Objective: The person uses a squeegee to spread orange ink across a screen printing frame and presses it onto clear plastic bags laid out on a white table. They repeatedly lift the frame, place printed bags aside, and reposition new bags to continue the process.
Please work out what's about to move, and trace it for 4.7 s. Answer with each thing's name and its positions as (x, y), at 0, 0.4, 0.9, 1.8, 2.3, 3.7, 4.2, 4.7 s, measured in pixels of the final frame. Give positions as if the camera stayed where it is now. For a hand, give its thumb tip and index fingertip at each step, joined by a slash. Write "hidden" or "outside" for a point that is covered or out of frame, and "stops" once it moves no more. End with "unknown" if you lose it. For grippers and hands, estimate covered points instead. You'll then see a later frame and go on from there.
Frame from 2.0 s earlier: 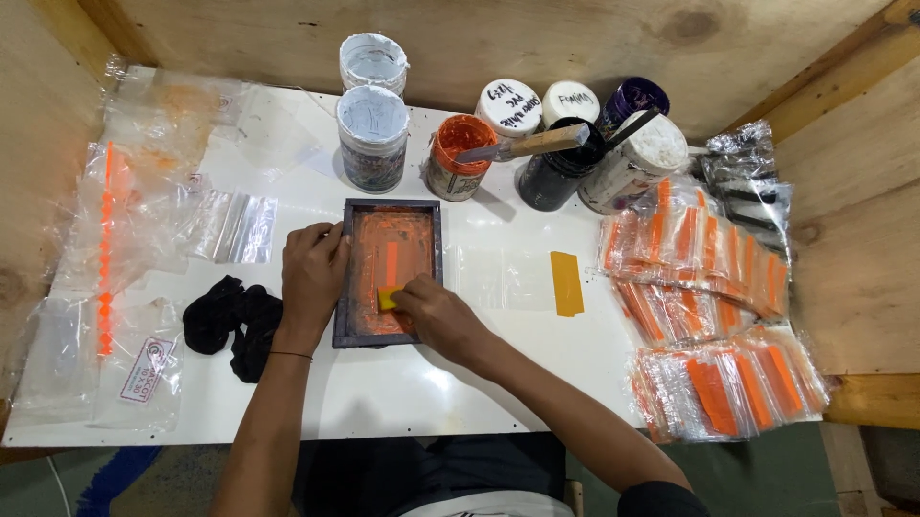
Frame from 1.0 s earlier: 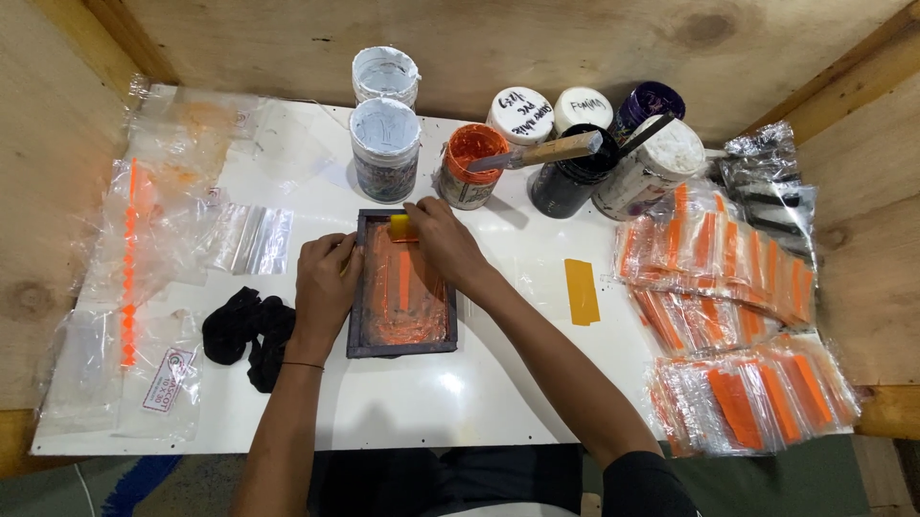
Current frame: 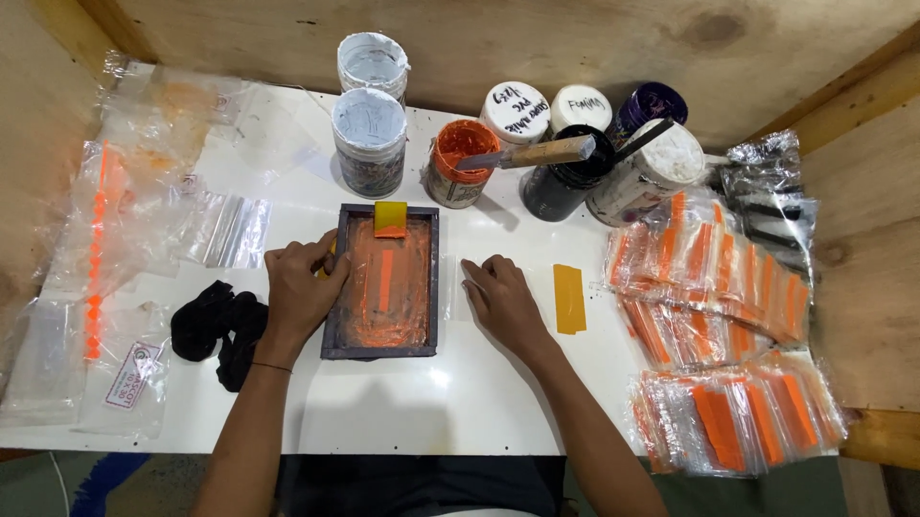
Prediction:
dark screen printing frame with orange ink: (382, 280) (383, 280) (383, 280) (378, 273) (397, 286) (442, 283) stops
left hand: (348, 257)/(338, 237) (346, 256)/(338, 236) (346, 259)/(335, 242) (340, 255)/(332, 240) (359, 264)/(348, 243) (364, 276)/(363, 261) stops
right hand: (467, 283)/(463, 266) (467, 284)/(465, 265) (466, 285)/(465, 264) (467, 285)/(464, 265) (466, 274)/(465, 250) (483, 278)/(492, 247) stops

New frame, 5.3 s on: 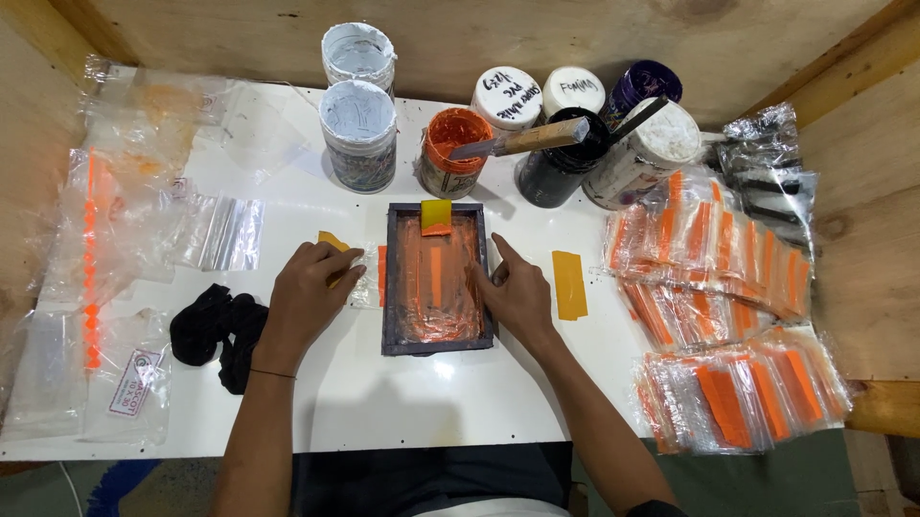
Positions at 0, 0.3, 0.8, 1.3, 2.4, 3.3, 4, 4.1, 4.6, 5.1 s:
small yellow squeegee: (436, 217) (436, 217) (432, 217) (430, 221) (428, 274) (436, 280) (421, 292) (424, 304) (452, 308) (438, 230)
left hand: (360, 270)/(357, 253) (392, 276)/(396, 251) (394, 280)/(392, 257) stops
right hand: (476, 271)/(495, 241) (479, 259)/(483, 236) (452, 221)/(433, 196) (444, 225)/(432, 214) (437, 281)/(429, 275) (441, 287)/(435, 278) (427, 306)/(419, 296) (433, 315)/(425, 305) (453, 313)/(446, 306) (445, 234)/(437, 222)

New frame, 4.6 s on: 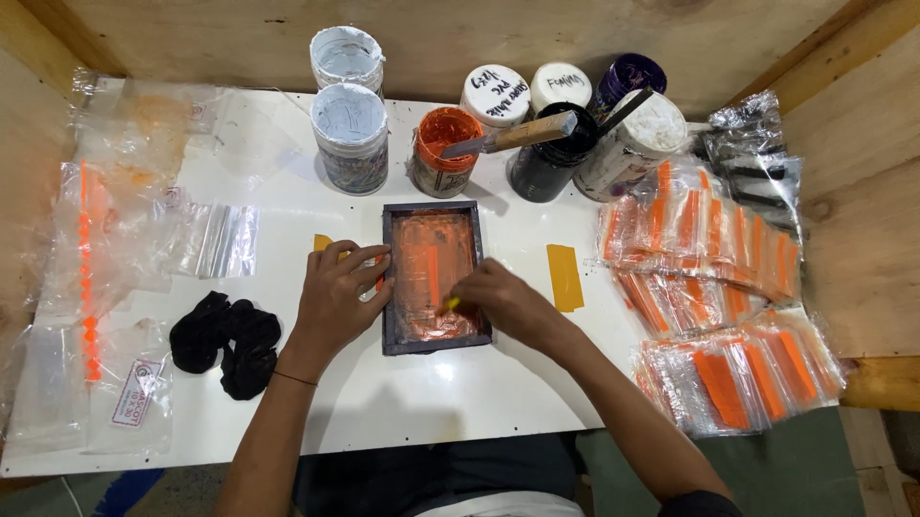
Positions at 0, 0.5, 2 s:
small yellow squeegee: (451, 304) (434, 228) (430, 229)
right hand: (452, 310)/(445, 302) (440, 232)/(432, 221) (450, 237)/(431, 214)

